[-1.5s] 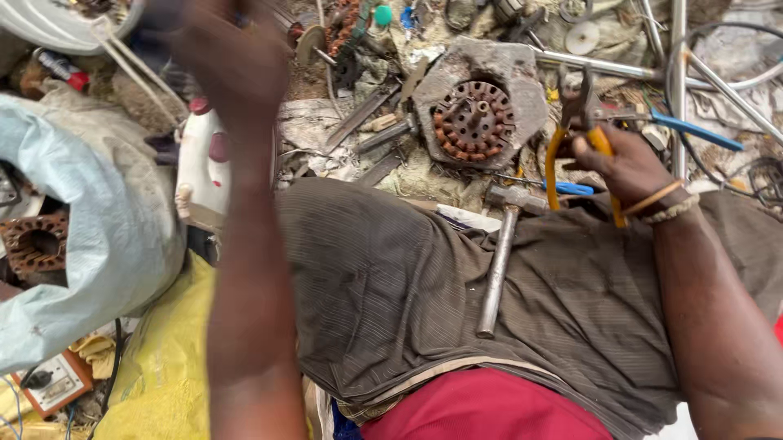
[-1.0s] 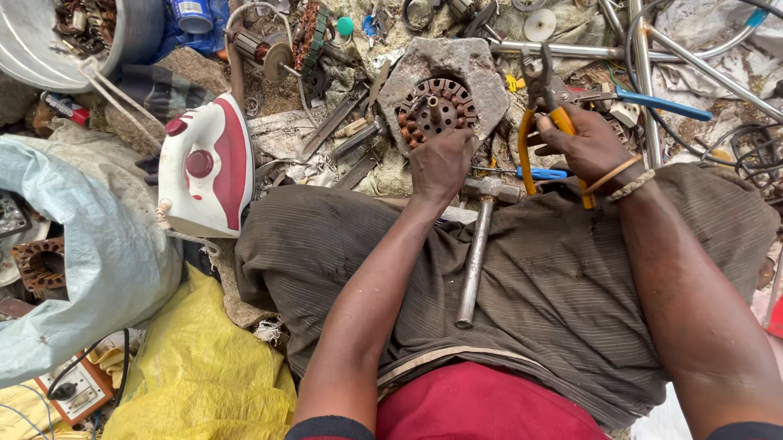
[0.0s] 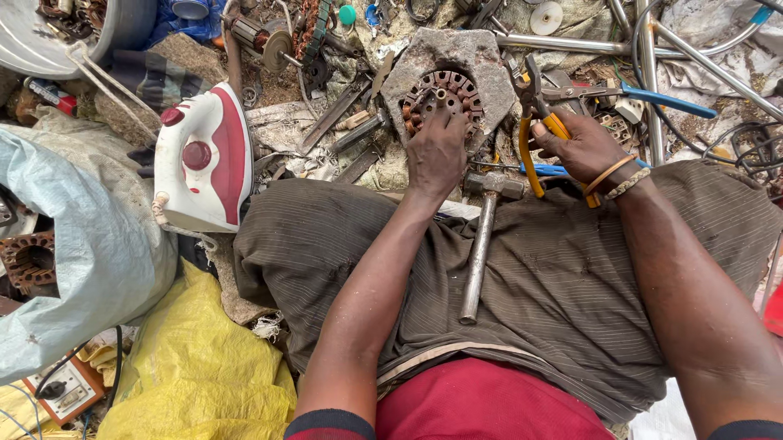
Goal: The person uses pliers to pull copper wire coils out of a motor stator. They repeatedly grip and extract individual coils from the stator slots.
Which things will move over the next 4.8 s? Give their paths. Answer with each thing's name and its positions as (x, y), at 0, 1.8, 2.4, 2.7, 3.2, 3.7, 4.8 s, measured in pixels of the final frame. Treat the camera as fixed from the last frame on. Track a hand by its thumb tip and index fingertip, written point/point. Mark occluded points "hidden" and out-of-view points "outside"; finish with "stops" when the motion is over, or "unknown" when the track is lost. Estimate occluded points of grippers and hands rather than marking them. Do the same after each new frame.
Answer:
yellow-handled pliers: (542, 115) (541, 127) (532, 158) (535, 150) (517, 137) (531, 133) (521, 135)
round motor stator: (443, 106) (441, 123) (440, 109) (445, 104) (442, 101) (443, 94) (437, 101)
left hand: (461, 119)/(460, 124) outside/(3, 30) (436, 154)/(431, 72) (450, 158)/(425, 75) (455, 150)/(427, 74) (459, 145)/(426, 75) (460, 142)/(421, 77)
right hand: (535, 128)/(532, 121) (532, 137)/(537, 126) (533, 169)/(523, 152) (532, 166)/(529, 142) (518, 152)/(535, 141) (515, 163)/(527, 130) (537, 142)/(546, 138)

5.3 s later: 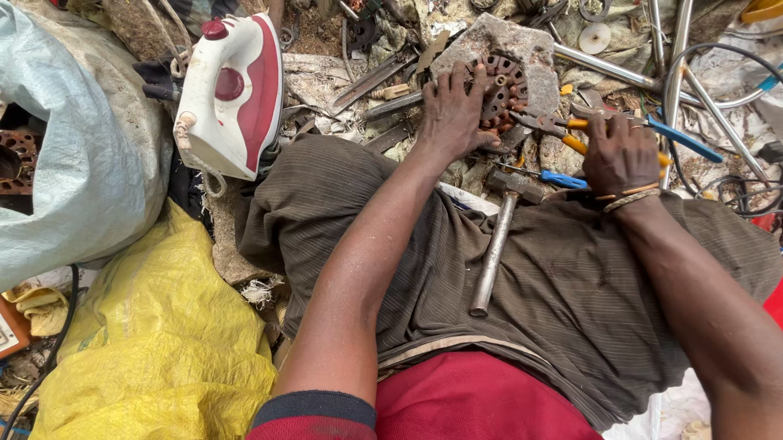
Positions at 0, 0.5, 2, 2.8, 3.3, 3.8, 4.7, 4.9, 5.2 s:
yellow-handled pliers: (574, 133) (608, 127) (564, 158) (561, 143) (517, 179) (623, 104) (564, 175) (553, 173) (560, 169)
small copper wire coil: (511, 114) (575, 74) hidden hidden hidden hidden hidden hidden hidden
small copper wire coil: hidden hidden (512, 122) (527, 90) hidden hidden hidden hidden hidden
left hand: (497, 141)/(478, 63) (503, 140)/(484, 65) (463, 83)/(452, 85) (472, 66)/(461, 71) (480, 49)/(459, 78) (410, 23)/(400, 31) (465, 103)/(464, 57) (466, 106)/(466, 60) (463, 110)/(468, 65)
right hand: (594, 127)/(601, 130) (589, 144)/(596, 146) (549, 166)/(564, 173) (552, 147)/(557, 148) (515, 194)/(509, 179) (617, 118)/(607, 98) (559, 191)/(555, 164) (549, 187)/(547, 167) (554, 183)/(553, 162)

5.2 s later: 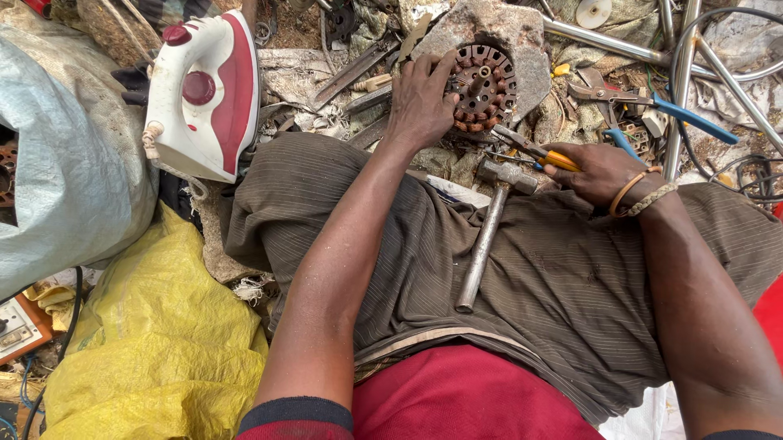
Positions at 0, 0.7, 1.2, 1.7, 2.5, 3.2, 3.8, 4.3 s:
yellow-handled pliers: (552, 158) (563, 142) (568, 147) (562, 149) (538, 157) (560, 164) (559, 158) (561, 146)
round motor stator: (477, 89) (478, 93) (497, 92) (493, 93) (489, 96) (476, 93) stops
small copper wire coil: (491, 123) (505, 117) (513, 121) (504, 116) (482, 126) (497, 127) (501, 121) (500, 117)
left hand: (449, 101)/(451, 54) (463, 112)/(444, 63) (474, 117)/(458, 67) (472, 117)/(457, 70) (475, 102)/(455, 67) (454, 72)/(435, 69) (461, 91)/(442, 72) (463, 93)/(434, 76)
right hand: (545, 173)/(545, 150) (578, 154)/(562, 141) (557, 170)/(567, 142) (562, 165)/(567, 166) (544, 176)/(549, 159) (551, 182)/(550, 151) (553, 172)/(558, 149) (546, 158)/(552, 162)

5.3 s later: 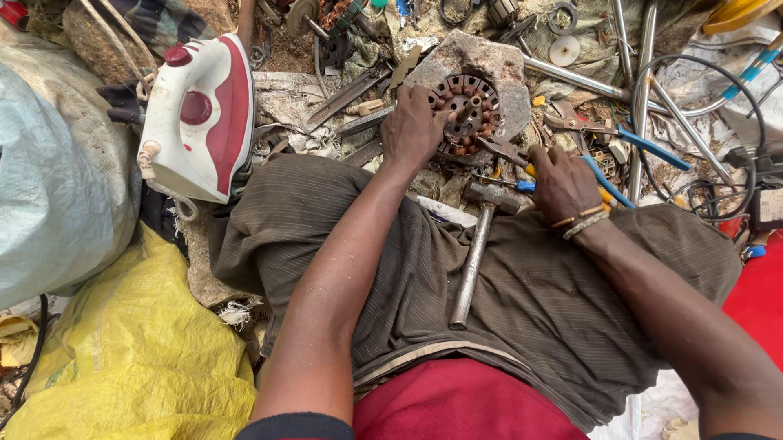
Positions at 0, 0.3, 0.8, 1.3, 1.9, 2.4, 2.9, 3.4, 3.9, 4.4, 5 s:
yellow-handled pliers: (531, 169) (532, 176) (491, 212) (600, 128) (594, 132) (586, 139) (568, 144) (534, 177) (529, 169) (529, 160) (534, 163)
left hand: (445, 119)/(419, 107) (431, 97)/(428, 89) (474, 142)/(458, 166) (479, 111)/(473, 135) (487, 134)/(480, 142) (369, 81)/(365, 87) outside (458, 170)/(440, 78) (453, 162)/(437, 79) (458, 160)/(441, 82) (464, 159)/(438, 77)
right hand: (539, 172)/(535, 163) (541, 182)/(533, 164) (491, 223)/(479, 198) (594, 129)/(586, 121) (589, 137)/(585, 124) (581, 145)/(579, 135) (558, 150)/(552, 142) (531, 186)/(529, 166) (527, 180)/(529, 159) (513, 168)/(526, 159) (532, 176)/(542, 177)

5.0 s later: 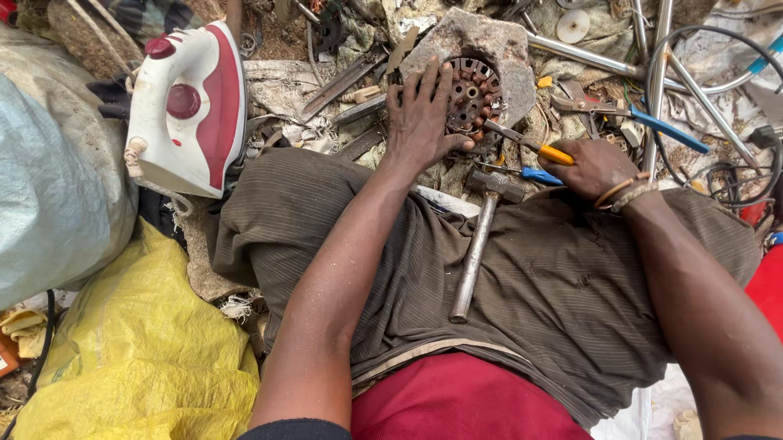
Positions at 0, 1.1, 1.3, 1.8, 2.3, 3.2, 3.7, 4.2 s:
yellow-handled pliers: (547, 152) (557, 132) (566, 132) (535, 173) (628, 101) (606, 107) (608, 107) (592, 108)
small copper wire coil: (481, 122) (523, 80) (531, 77) hidden hidden hidden hidden hidden
left hand: (472, 149)/(444, 64) (469, 138)/(443, 63) (471, 124)/(439, 73) (468, 100)/(452, 130) (488, 127)/(483, 130) (505, 139)/(497, 144) (457, 83)/(459, 106) outside
right hand: (543, 165)/(555, 166) (536, 153)/(542, 161) (546, 152)/(551, 156) (541, 191)/(533, 183) (621, 115)/(603, 106) (603, 123)/(593, 106) (604, 123)/(589, 111) (588, 128)/(579, 124)

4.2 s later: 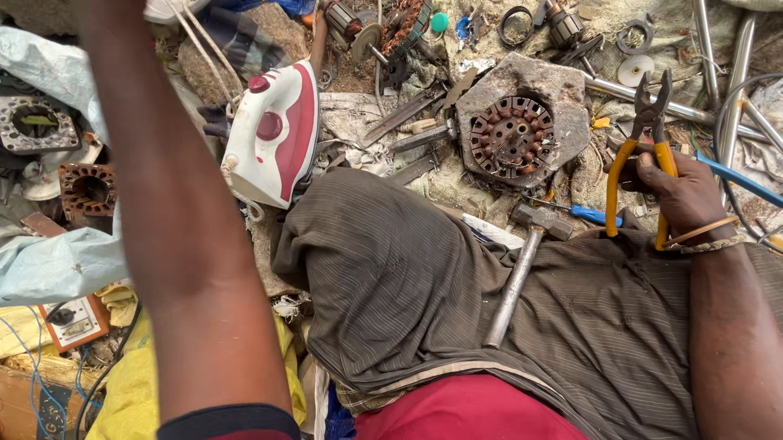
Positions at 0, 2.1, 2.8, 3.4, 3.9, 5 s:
yellow-handled pliers: (646, 144) (615, 171) (607, 188) (600, 181) (605, 180) (598, 189)
round motor stator: (511, 138) (511, 138) (521, 128) stops
left hand: outside (416, 111)/(418, 33) (510, 182)/(516, 95) (515, 183)/(517, 94) (511, 171)/(517, 98) (516, 179)/(520, 97)
right hand: (641, 164)/(633, 159) (613, 185)/(613, 188) (605, 204)/(610, 186) (601, 195)/(602, 175) (623, 184)/(627, 181) (603, 199)/(605, 191)

